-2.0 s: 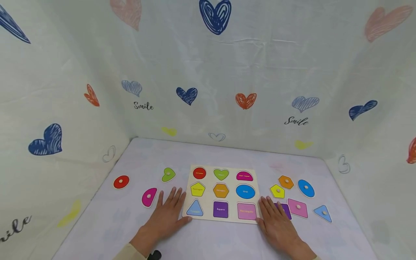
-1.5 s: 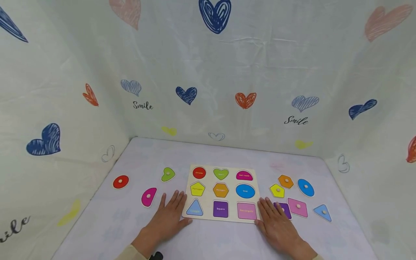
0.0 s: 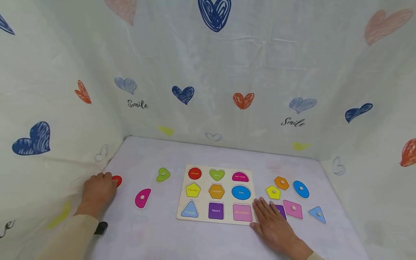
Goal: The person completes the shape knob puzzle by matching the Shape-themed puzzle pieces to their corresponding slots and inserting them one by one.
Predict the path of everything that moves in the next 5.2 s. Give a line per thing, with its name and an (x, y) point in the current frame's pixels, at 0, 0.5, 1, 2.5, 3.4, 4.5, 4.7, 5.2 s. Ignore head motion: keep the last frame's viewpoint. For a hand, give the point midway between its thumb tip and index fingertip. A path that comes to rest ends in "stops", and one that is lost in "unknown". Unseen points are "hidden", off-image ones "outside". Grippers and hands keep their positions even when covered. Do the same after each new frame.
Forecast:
red circle puzzle piece: (114, 181) (120, 182) (125, 178) (193, 172) stops
left hand: (106, 185) (112, 185) (116, 181) (187, 172) (190, 174) stops

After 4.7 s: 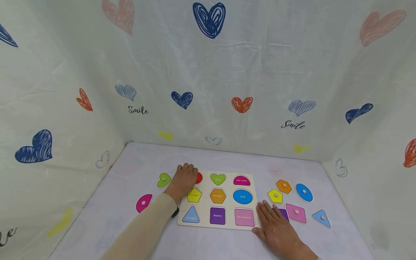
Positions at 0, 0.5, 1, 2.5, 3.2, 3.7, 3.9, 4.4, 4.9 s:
green heart puzzle piece: (164, 180) (164, 180) hidden (169, 181) (169, 180) (176, 176) (182, 174) (205, 173) (218, 176)
left hand: (191, 178) (191, 178) (178, 172) (164, 182) (165, 181) (171, 177) (178, 176) (201, 173) (214, 175)

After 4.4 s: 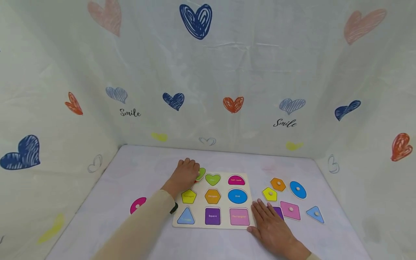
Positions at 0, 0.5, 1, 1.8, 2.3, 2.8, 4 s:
green heart puzzle piece: (199, 174) (213, 177) stops
left hand: (195, 173) (208, 175) (210, 178) (209, 180) (210, 179) (210, 179) (161, 178)

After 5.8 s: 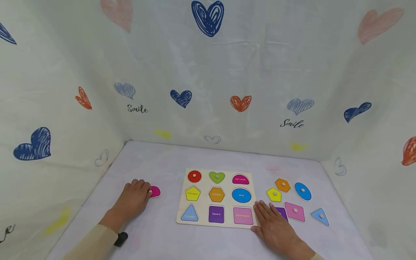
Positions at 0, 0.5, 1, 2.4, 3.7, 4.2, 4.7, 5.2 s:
magenta semicircle puzzle piece: (153, 192) (164, 181) (188, 174) (237, 174) (244, 180) stops
left hand: (145, 194) (156, 183) (181, 176) (231, 174) (239, 179) (238, 180) (238, 180) (227, 177)

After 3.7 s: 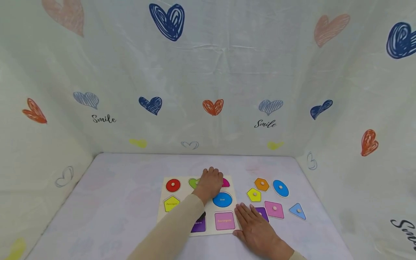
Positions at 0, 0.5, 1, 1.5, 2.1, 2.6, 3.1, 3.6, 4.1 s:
left hand: (218, 182) (218, 183) (217, 183) (206, 182) (171, 185) (144, 204) (152, 223) (158, 230) unknown

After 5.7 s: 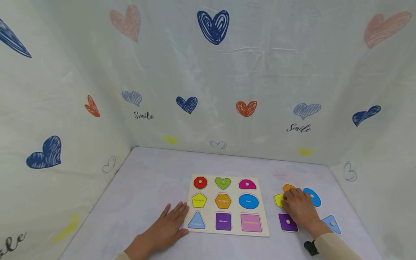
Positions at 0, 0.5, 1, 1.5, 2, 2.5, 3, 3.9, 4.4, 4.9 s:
yellow pentagon puzzle piece: (281, 200) (276, 194) (251, 188) (231, 188) (220, 192) (203, 197) (199, 199) stops
right hand: (284, 204) (278, 197) (252, 191) (232, 189) (221, 194) (203, 195) (199, 197) (198, 198) (197, 198) (204, 195)

